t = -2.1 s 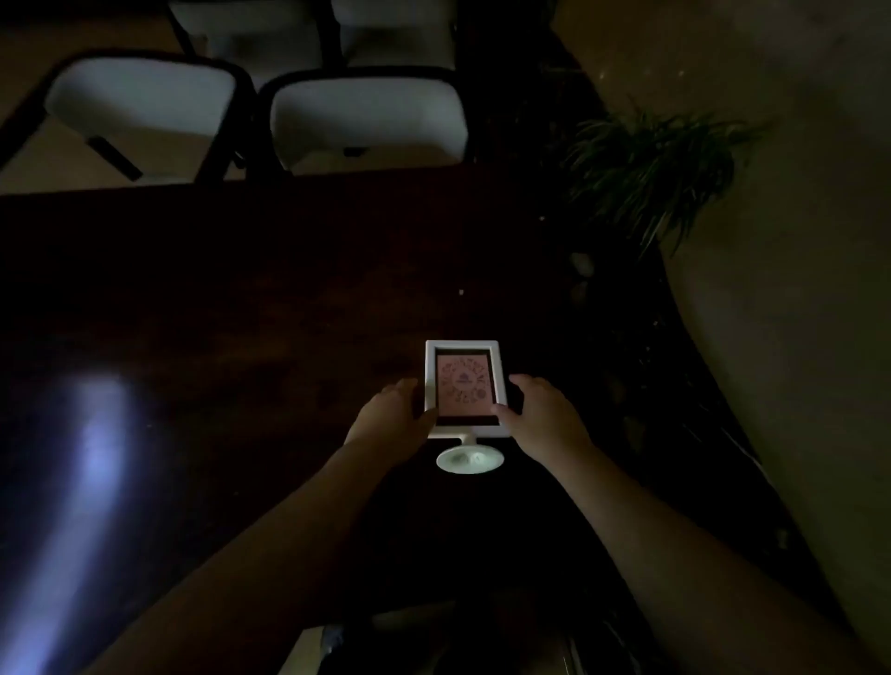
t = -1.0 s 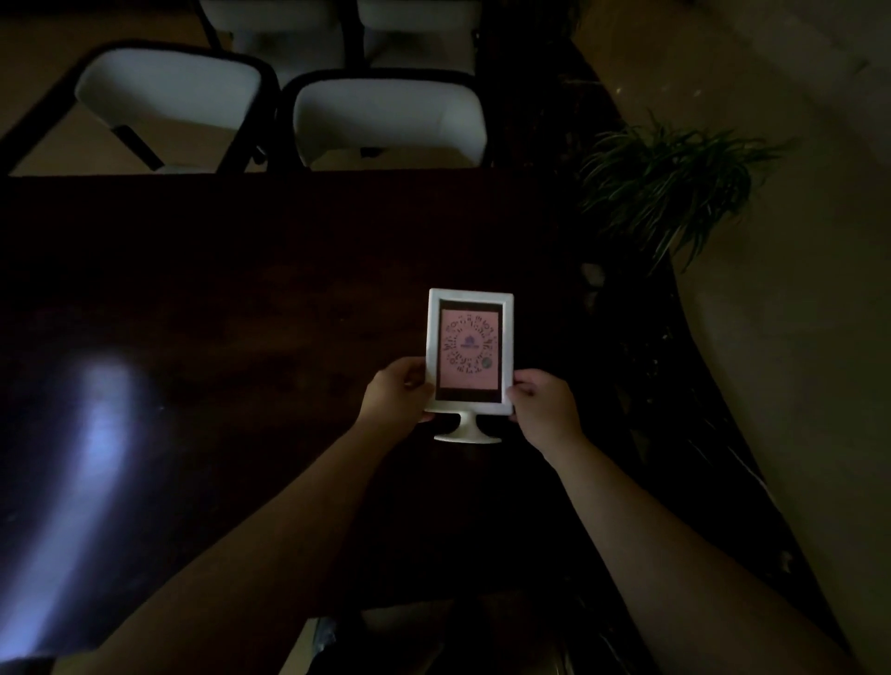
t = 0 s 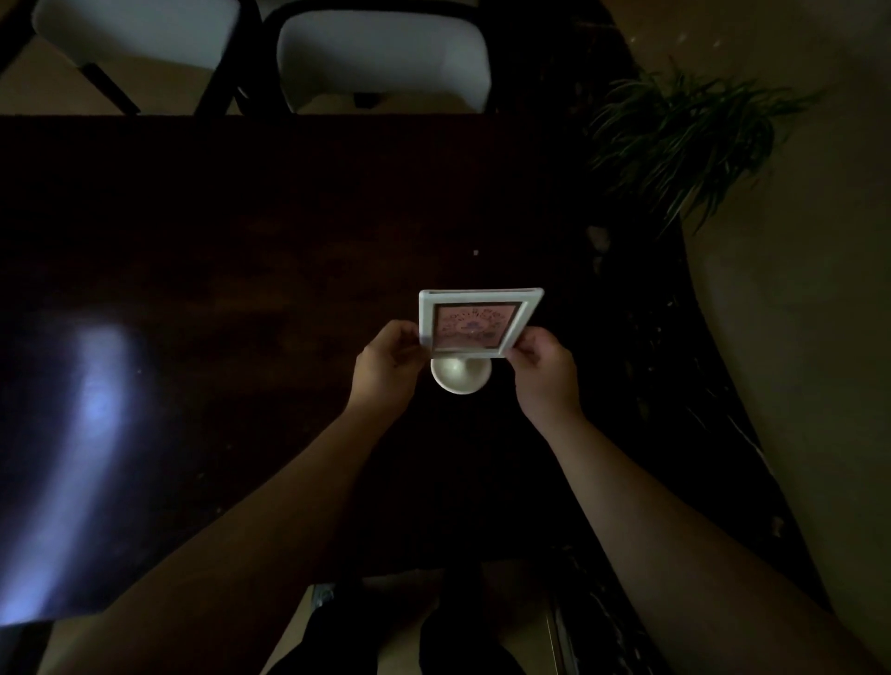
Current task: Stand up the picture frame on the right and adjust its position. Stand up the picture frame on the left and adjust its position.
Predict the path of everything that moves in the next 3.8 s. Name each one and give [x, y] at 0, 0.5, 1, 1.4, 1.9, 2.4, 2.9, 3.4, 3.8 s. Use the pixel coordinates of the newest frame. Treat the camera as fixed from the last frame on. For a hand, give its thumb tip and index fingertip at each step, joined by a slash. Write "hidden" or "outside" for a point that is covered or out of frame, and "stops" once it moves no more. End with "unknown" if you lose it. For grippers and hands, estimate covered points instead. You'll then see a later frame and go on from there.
white picture frame with pink card: [473, 330] [473, 330] [478, 327] [478, 299] [451, 252] [449, 233] [446, 233] [453, 241] [453, 241]
left hand: [427, 351]/[426, 336] [449, 419]/[425, 369] [460, 425]/[449, 369] [463, 394]/[449, 341] [440, 344]/[425, 298] [437, 325]/[422, 282] [420, 319]/[395, 270] [273, 325]/[207, 254] outside
right hand: [509, 348]/[507, 342] [478, 403]/[487, 376] [454, 411]/[477, 373] [453, 378]/[476, 344] [429, 331]/[453, 303] [426, 311]/[449, 284] [423, 314]/[438, 278] [326, 320]/[338, 256] [8, 420]/[16, 318]

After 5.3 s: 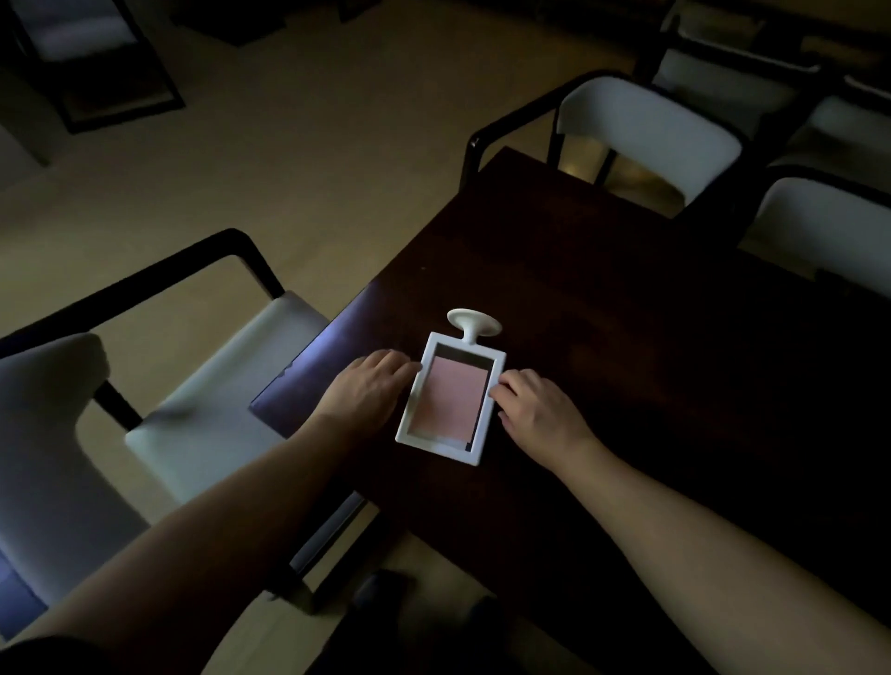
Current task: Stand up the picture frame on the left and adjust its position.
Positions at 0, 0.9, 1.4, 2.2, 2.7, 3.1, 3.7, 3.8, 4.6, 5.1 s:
white picture frame with green-topped pink card: [452, 397] [469, 389] [502, 343] [507, 337] [511, 336] [513, 337] [558, 350] [585, 357] [772, 436] [852, 456]
left hand: [395, 395]/[416, 371] [428, 368]/[447, 353] [450, 338]/[465, 328] [465, 326]/[467, 325] [457, 394]/[459, 342] [460, 418]/[476, 367] [520, 432]/[532, 382] [540, 439]/[552, 388] [719, 521]/[732, 464] [791, 537]/[818, 486]
right hand: [507, 414]/[493, 392] [519, 417]/[511, 396] [541, 367]/[536, 353] [540, 358]/[545, 347] [497, 403]/[527, 384] [455, 404]/[495, 377] [516, 416]/[549, 392] [537, 422]/[569, 398] [728, 499]/[747, 477] [808, 517]/[824, 501]

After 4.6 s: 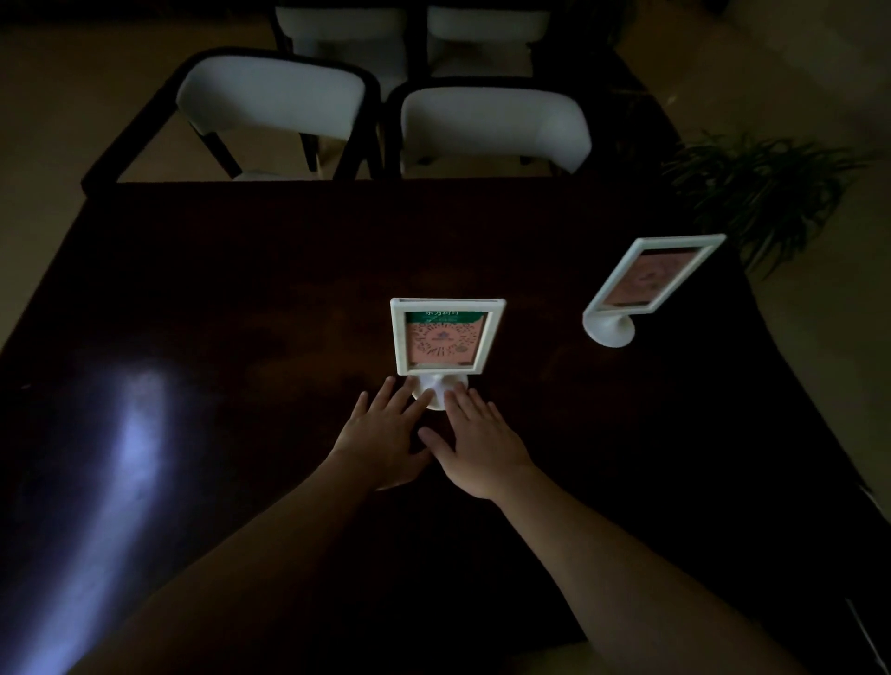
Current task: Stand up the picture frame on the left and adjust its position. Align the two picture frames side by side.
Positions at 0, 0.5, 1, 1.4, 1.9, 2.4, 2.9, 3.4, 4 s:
white picture frame with green-topped pink card: [444, 341] [511, 315] [544, 290] [551, 286] [557, 281] [557, 281] [557, 285] stops
left hand: [436, 445]/[431, 385] [499, 413]/[500, 356] [520, 382]/[526, 328] [527, 371]/[523, 319] [525, 301]/[507, 243] [601, 246]/[606, 194] [596, 237]/[601, 230] [601, 236]/[602, 232] [603, 236]/[603, 234]
right hand: [421, 428]/[448, 387] [491, 393]/[513, 363] [515, 357]/[538, 337] [522, 353]/[543, 332] [604, 307]/[608, 282] [703, 239]/[689, 212] [699, 236]/[683, 235] stops

